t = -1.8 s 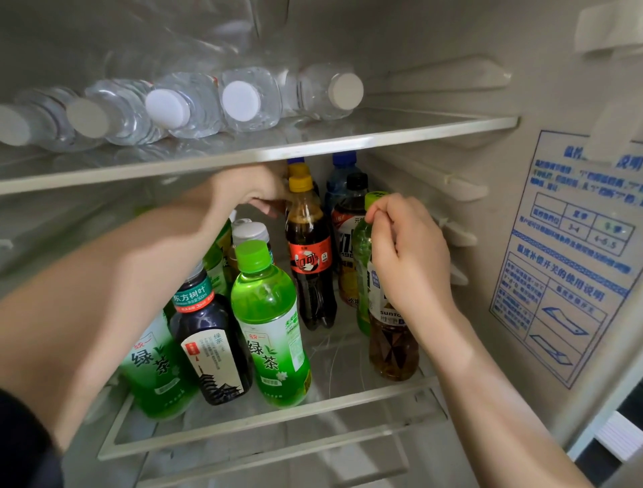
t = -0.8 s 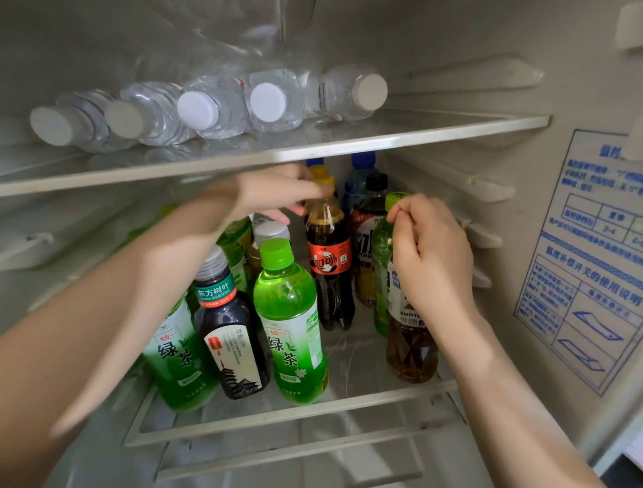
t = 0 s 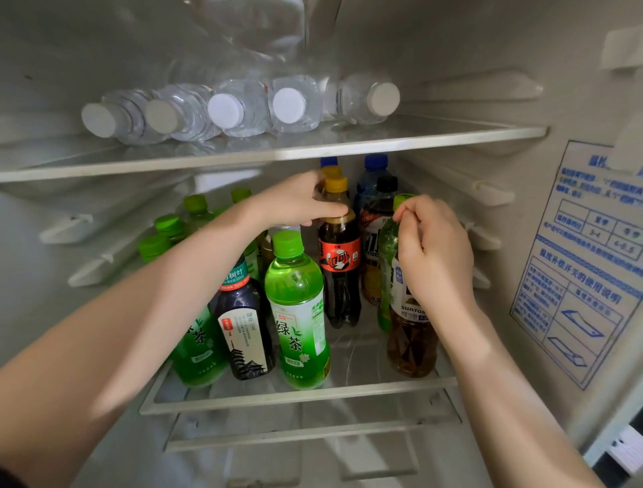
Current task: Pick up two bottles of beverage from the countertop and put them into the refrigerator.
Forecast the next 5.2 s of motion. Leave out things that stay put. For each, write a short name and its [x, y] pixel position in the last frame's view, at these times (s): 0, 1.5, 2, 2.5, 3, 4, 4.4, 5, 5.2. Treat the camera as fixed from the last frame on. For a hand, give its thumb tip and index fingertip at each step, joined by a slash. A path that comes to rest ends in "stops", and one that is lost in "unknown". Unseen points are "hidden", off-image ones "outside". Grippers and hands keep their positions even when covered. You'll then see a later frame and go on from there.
green tea bottle with white and green label: [297, 312] [312, 314] [326, 324] [365, 353] [374, 368] [339, 323] stops
dark square tea bottle with white cap: [276, 250] [276, 250] [295, 286] [295, 297] [310, 309] [300, 302] stops
iced green tea bottle with lime cap: hidden hidden [230, 218] [230, 218] [230, 218] [251, 219] [270, 213] [290, 210] [292, 210]
left hand: [348, 209]/[343, 192] [289, 207]/[296, 206] [296, 245]/[310, 222] [296, 262]/[316, 240] [322, 264]/[329, 238] [250, 209]/[252, 196] [273, 197]/[280, 187] [303, 205]/[296, 188] [296, 214]/[281, 197]
right hand: [410, 214]/[396, 216] [304, 269]/[307, 251] [335, 281]/[337, 265] [378, 313]/[382, 282] [388, 324]/[386, 294] [315, 264]/[328, 237] [303, 246]/[316, 223] [316, 233]/[308, 241] [316, 234]/[307, 242]

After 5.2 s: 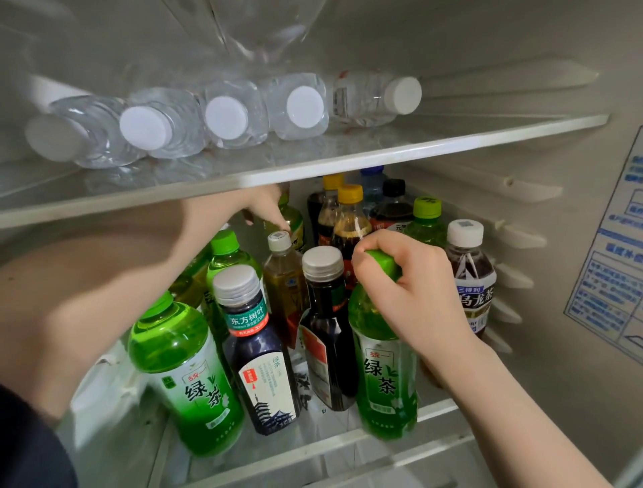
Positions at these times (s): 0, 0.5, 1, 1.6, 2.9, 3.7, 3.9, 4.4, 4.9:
green tea bottle with white and green label: [227, 268] [227, 268] [227, 268] [227, 268] [220, 281] [232, 252] [233, 252] [235, 252] [243, 248]
left hand: [293, 228]/[270, 211] [288, 225]/[285, 184] [289, 227]/[288, 186] [280, 203]/[262, 205] [244, 274]/[236, 254] [238, 252]/[245, 213] [248, 212]/[225, 203] [233, 222]/[245, 209] [247, 240]/[247, 210]

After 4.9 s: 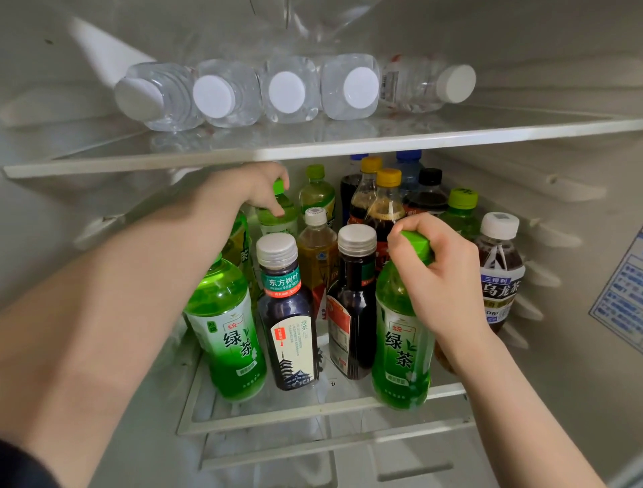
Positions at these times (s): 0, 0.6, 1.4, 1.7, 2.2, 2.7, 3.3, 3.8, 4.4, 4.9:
amber tea bottle with white cap: [318, 259] [318, 259] [318, 259] [318, 259] [318, 259] [318, 259] [318, 259] [318, 260] [306, 278] [329, 265]
iced green tea bottle with green cap: hidden hidden hidden hidden hidden hidden hidden [215, 210] [228, 219] [239, 227]
left hand: [282, 214]/[284, 186] [270, 217]/[280, 183] [273, 214]/[283, 178] [273, 212]/[281, 176] [276, 214]/[284, 178] [274, 211]/[282, 176] [291, 186]/[282, 185] [327, 229]/[322, 209] [290, 235]/[300, 212] [239, 217]/[226, 183]

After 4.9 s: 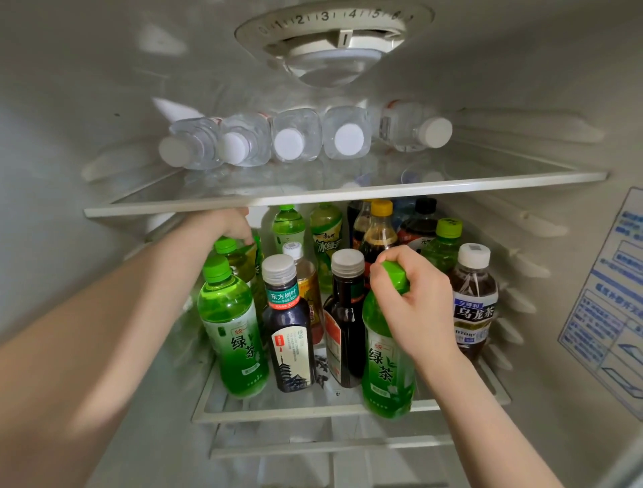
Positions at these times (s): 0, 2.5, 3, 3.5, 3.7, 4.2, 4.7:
iced green tea bottle with green cap: [251, 247] [328, 233] stops

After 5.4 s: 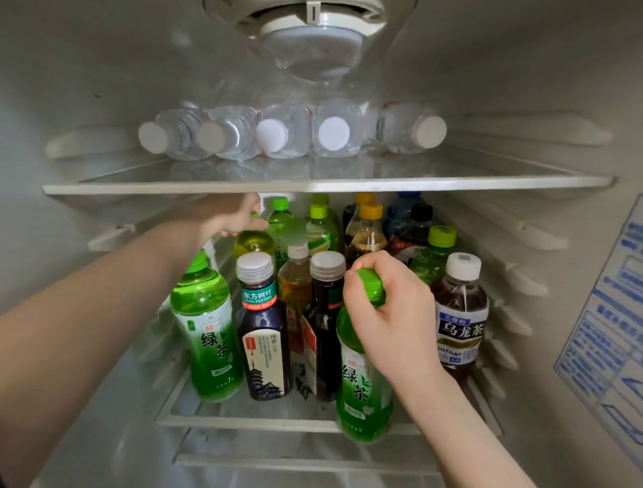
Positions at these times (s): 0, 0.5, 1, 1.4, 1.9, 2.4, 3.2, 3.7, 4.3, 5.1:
green tea bottle with white and green label: [365, 362] [365, 357] [364, 357] [363, 356] [364, 359] [365, 358] [365, 356] [371, 350] [381, 330] [381, 330]
dark square tea bottle with pagoda label: [262, 328] [262, 328] [262, 328] [262, 328] [262, 328] [262, 328] [262, 328] [262, 328] [264, 333] [283, 345]
green tea bottle with white and green label: [207, 328] [207, 328] [207, 328] [207, 328] [207, 328] [207, 328] [196, 334] [196, 321] [180, 323] [230, 301]
yellow-green tea bottle with green cap: [254, 248] [261, 249] [270, 247] [271, 245] [270, 245] [273, 243] [261, 248] stops
left hand: [265, 228]/[253, 219] [255, 256]/[270, 233] [254, 246]/[273, 224] [258, 250]/[281, 226] [268, 241]/[280, 222] [270, 238]/[284, 220] [217, 267]/[199, 235] [208, 260]/[206, 251] [200, 285]/[196, 261] [249, 311]/[243, 282]
right hand: [350, 272]/[348, 281] [349, 265]/[350, 274] [349, 266]/[349, 276] [349, 267]/[347, 275] [351, 269]/[348, 277] [349, 267]/[349, 274] [357, 259]/[351, 258] [354, 246]/[359, 243] [232, 280]/[244, 243] [260, 298]/[276, 258]

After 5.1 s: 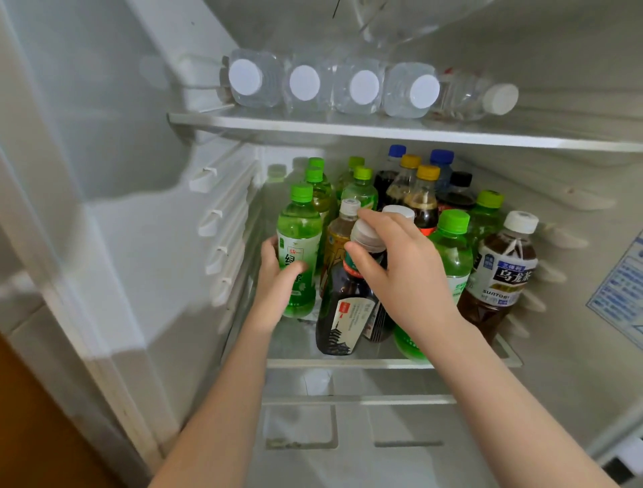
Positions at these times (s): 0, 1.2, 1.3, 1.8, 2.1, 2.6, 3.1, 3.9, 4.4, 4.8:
dark square tea bottle with pagoda label: [349, 292] [350, 290] [349, 290] [350, 290] [351, 291] [370, 303] [381, 318] [398, 324] [392, 315] [385, 308]
amber tea bottle with white cap: [341, 244] [341, 244] [341, 244] [341, 244] [341, 244] [341, 244] [341, 244] [338, 269] [290, 295] [262, 293]
left hand: [307, 263]/[292, 238] [326, 182]/[323, 165] [326, 182]/[322, 165] [299, 143]/[301, 148] [313, 271]/[293, 224] [318, 267]/[296, 231] [357, 201]/[361, 175] [349, 237]/[357, 206] [289, 250]/[293, 242] [266, 236]/[280, 222]
right hand: [348, 245]/[359, 209] [346, 241]/[355, 207] [347, 241]/[355, 207] [350, 243]/[357, 207] [355, 246]/[361, 207] [397, 271]/[408, 230] [413, 298]/[427, 256] [440, 313]/[451, 275] [424, 282]/[437, 241] [411, 269]/[422, 228]

